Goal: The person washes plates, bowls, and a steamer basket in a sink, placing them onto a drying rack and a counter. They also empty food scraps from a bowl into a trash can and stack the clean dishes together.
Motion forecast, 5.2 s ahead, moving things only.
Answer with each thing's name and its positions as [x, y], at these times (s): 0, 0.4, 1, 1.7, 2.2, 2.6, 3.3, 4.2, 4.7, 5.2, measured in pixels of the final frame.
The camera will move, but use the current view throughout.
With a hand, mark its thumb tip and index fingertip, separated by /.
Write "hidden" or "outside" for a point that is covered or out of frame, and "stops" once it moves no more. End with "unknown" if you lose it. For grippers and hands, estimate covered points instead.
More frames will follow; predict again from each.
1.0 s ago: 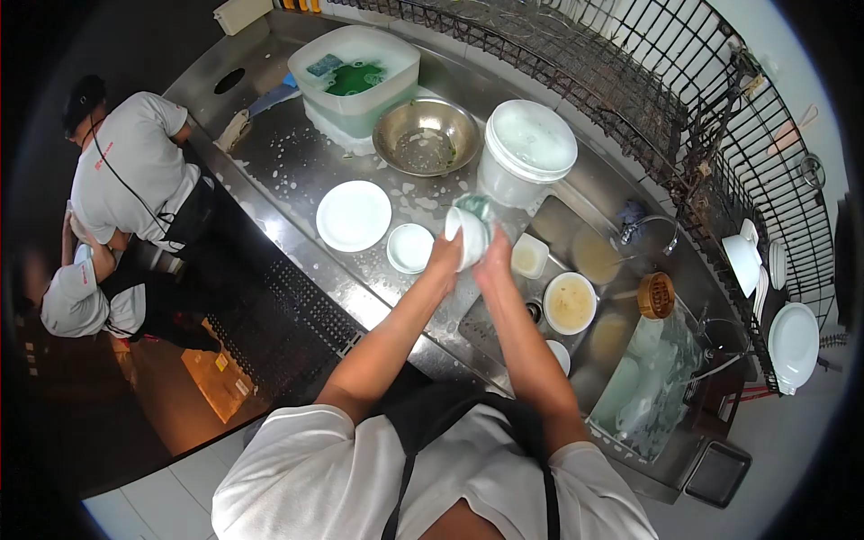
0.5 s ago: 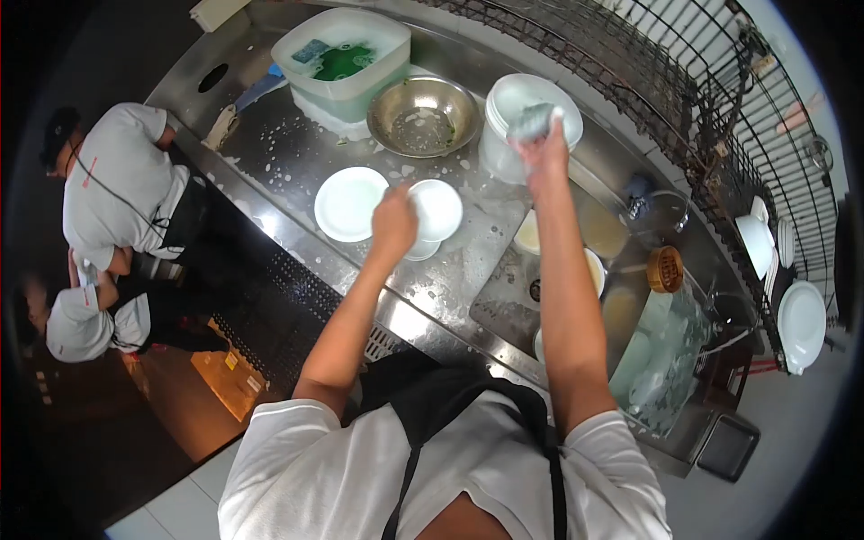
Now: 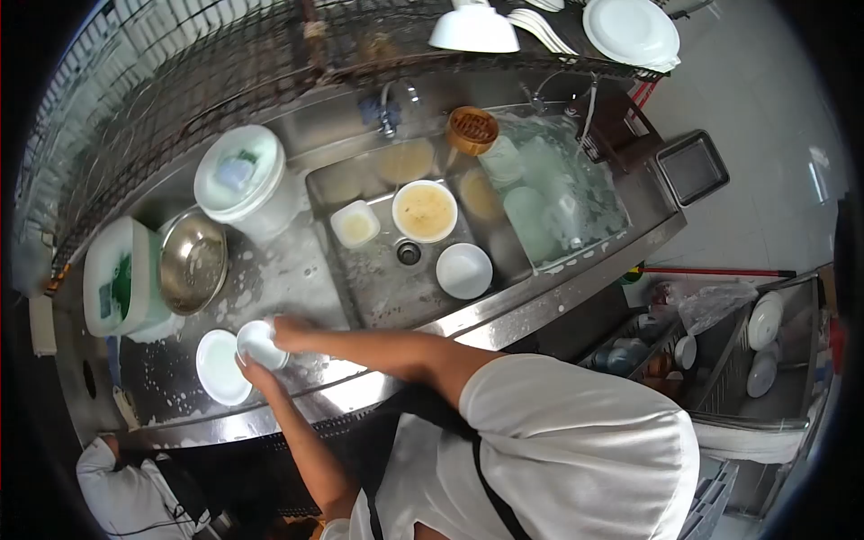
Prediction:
small white bowl: [262, 344] [413, 271] [526, 228] [561, 230] [565, 236] [569, 240] [561, 247] [569, 211] outside outside
small white bowl: [263, 352] [429, 289] [534, 226] [551, 232] [553, 237] [555, 241] [546, 253] [559, 194] outside outside
left hand: [243, 348]/[240, 346] [441, 283]/[403, 260] [541, 237]/[519, 234] [554, 220]/[551, 217] [527, 241]/[526, 240] [566, 217]/[559, 225] [552, 234]/[543, 237] [592, 195]/[554, 188] outside outside
right hand: [269, 337]/[272, 328] [428, 270]/[420, 271] [540, 208]/[528, 217] [567, 204]/[556, 213] [562, 223]/[557, 229] [567, 221]/[559, 232] [567, 231]/[559, 234] [571, 185]/[554, 188] outside outside

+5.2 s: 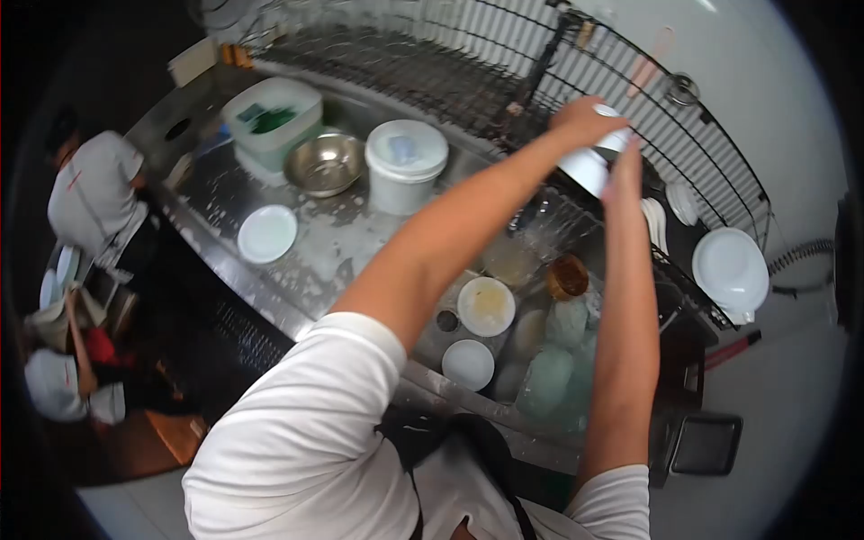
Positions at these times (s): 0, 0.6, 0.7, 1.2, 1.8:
small white bowl: [612, 135] [550, 131] stops
small white bowl: [607, 119] [560, 119] stops
round white plate: [267, 234] [267, 234] [267, 234] [272, 231] [445, 314]
left hand: [625, 127]/[599, 109] [455, 112]/[454, 104] [343, 166]/[334, 155] [256, 250]/[245, 247] [417, 313]/[400, 302]
right hand: [631, 132]/[611, 126] [580, 122]/[578, 122] [582, 121]/[582, 121] [622, 238]/[618, 226] [542, 370]/[541, 362]

